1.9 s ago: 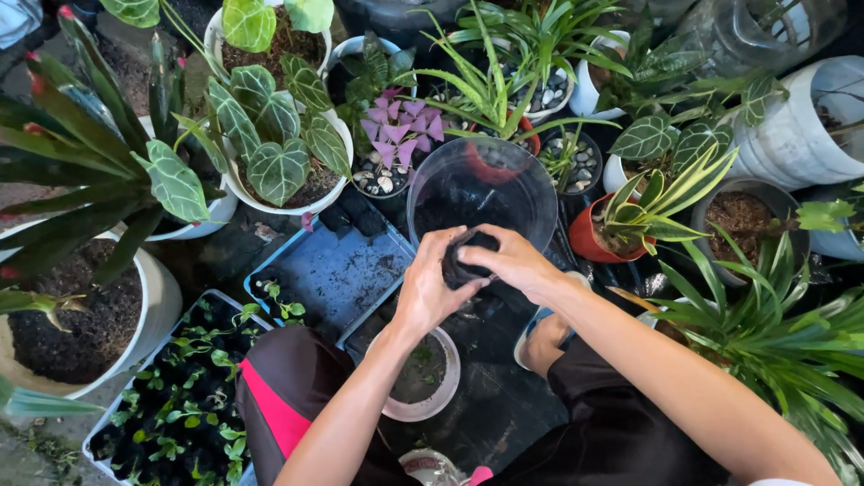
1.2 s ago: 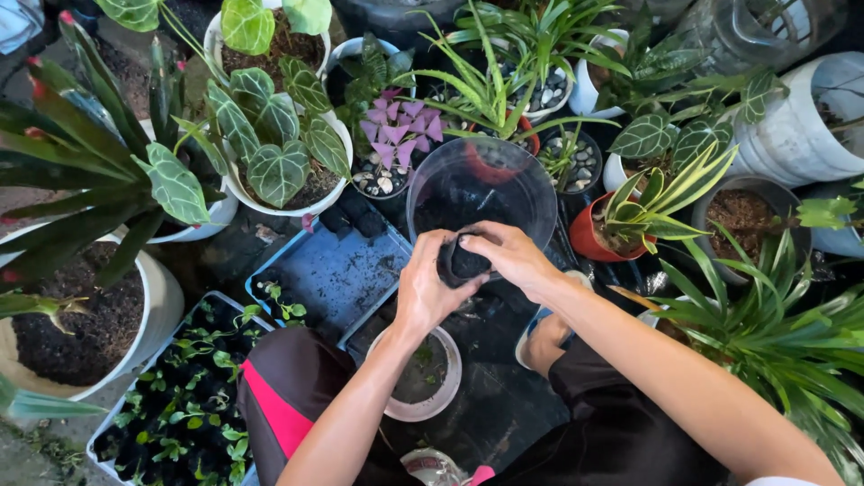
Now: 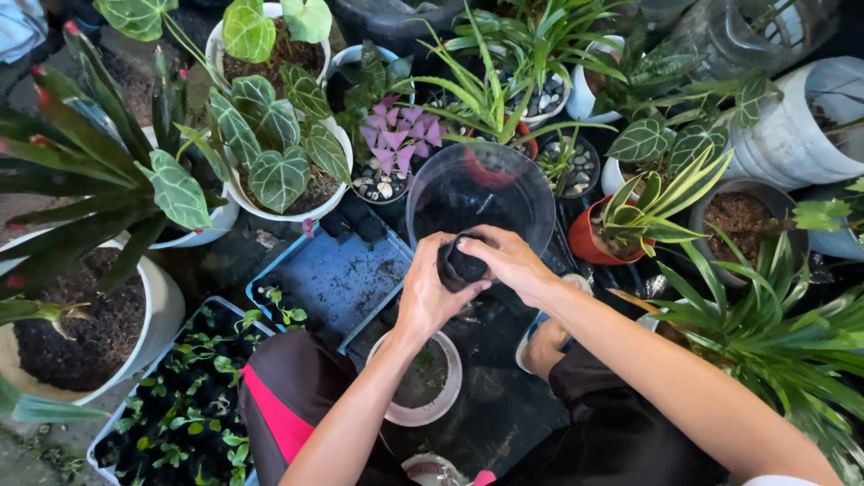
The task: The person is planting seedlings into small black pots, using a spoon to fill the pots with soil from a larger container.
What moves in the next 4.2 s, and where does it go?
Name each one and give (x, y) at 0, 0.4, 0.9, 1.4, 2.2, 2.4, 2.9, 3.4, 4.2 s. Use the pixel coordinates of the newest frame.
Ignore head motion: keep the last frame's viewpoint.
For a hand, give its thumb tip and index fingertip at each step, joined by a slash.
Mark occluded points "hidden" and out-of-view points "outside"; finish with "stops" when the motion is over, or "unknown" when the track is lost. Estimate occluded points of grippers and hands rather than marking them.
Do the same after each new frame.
small black polybag pot: (466, 262) (466, 259) (466, 259) (463, 260) (465, 256) (467, 255) (458, 257) (465, 262) (421, 245)
left hand: (483, 285)/(452, 235) (481, 285)/(458, 231) (482, 283)/(450, 239) (481, 283)/(449, 234) (482, 277)/(452, 228) (479, 279)/(452, 227) (480, 281)/(441, 235) (480, 286)/(457, 235) (445, 259)/(416, 211)
right hand: (457, 244)/(461, 236) (457, 258)/(458, 236) (453, 249)/(456, 241) (462, 240)/(461, 237) (447, 249)/(454, 230) (460, 239)/(460, 230) (457, 251)/(457, 235) (457, 241)/(456, 235) (481, 228)/(475, 212)

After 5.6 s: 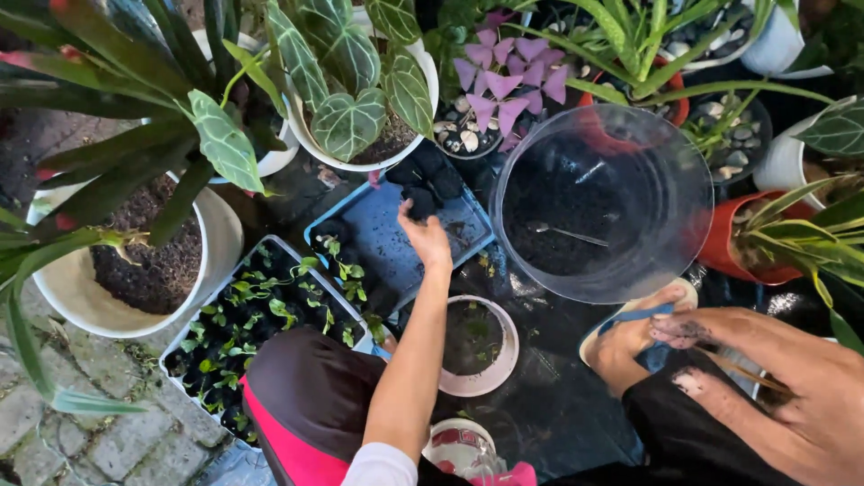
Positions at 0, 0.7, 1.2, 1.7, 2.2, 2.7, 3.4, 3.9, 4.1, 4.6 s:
left hand: (433, 222)/(410, 200) (421, 214)/(401, 201) (462, 218)/(457, 205) (472, 203)/(477, 189) (522, 255)/(502, 279) (473, 259)/(479, 243) (489, 261)/(489, 244) (491, 252)/(493, 227) (486, 249)/(488, 224) (489, 242)/(456, 248)
right hand: (691, 385)/(671, 330) (692, 361)/(685, 308) (690, 349)/(680, 293) (623, 252)/(630, 229) (688, 250)/(677, 195) (584, 341)/(563, 300) (441, 292)/(450, 295) (439, 290)/(450, 293) (440, 294)/(449, 296) (458, 308)/(462, 294)

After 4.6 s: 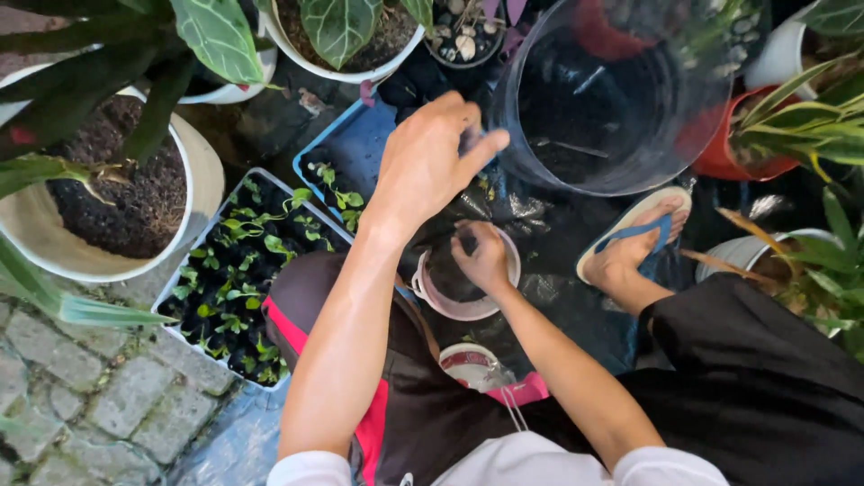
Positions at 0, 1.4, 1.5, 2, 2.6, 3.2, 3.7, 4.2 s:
small black polybag pot: hidden (623, 189) (638, 187) (609, 185) (609, 183) (608, 198) stops
left hand: (501, 140)/(464, 152) (547, 189)/(559, 188) (567, 178)/(575, 163) (558, 184)/(581, 162) (561, 199)/(582, 159) (558, 197)/(583, 162) (563, 197)/(582, 155) (557, 192)/(564, 154)
right hand: (456, 243)/(459, 228) (673, 208)/(682, 198) (656, 211)/(670, 200) (633, 225)/(640, 211) (607, 208)/(605, 181) (627, 189)/(612, 169) (629, 192)/(614, 162) (619, 204)/(597, 199)

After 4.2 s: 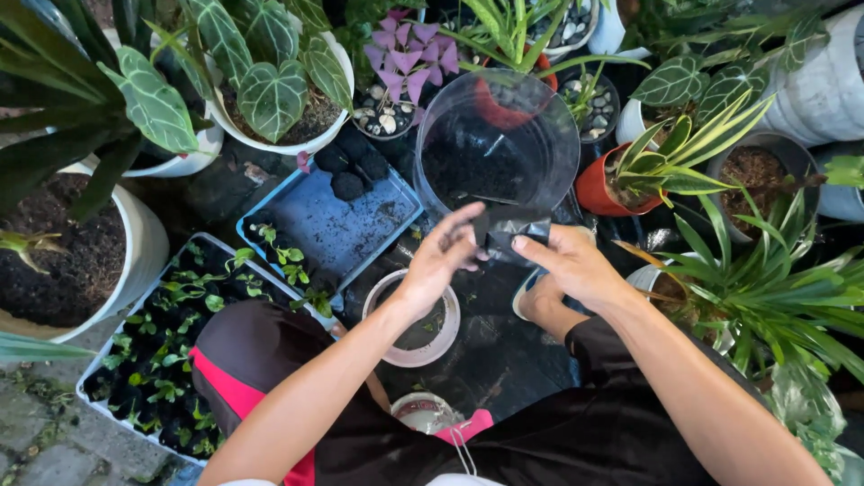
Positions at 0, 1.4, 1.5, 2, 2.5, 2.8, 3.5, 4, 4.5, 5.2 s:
small black polybag pot: (510, 235) (507, 244) (514, 241) (501, 241) (483, 249) (468, 252) (423, 215) (364, 171) (360, 171) (364, 134)
metal spoon: (489, 198) (489, 198) (489, 198) (489, 198) (489, 198) (489, 198) (489, 198) (489, 198) (489, 198) (468, 214)
left hand: (473, 237)/(478, 207) (486, 250)/(490, 242) (485, 248)/(487, 237) (471, 234)/(475, 230) (457, 219)/(485, 217) (440, 217)/(481, 229) (371, 186)/(429, 191) (310, 147)/(366, 144) (306, 138)/(372, 136) (305, 106)/(366, 107)
right hand: (520, 243)/(504, 241) (509, 242)/(503, 233) (509, 241)/(506, 231) (517, 240)/(507, 238) (469, 305)/(475, 251) (459, 302)/(472, 266) (523, 233)/(533, 230) (490, 256)/(500, 254) (508, 163)/(514, 159) (489, 206)/(492, 206)

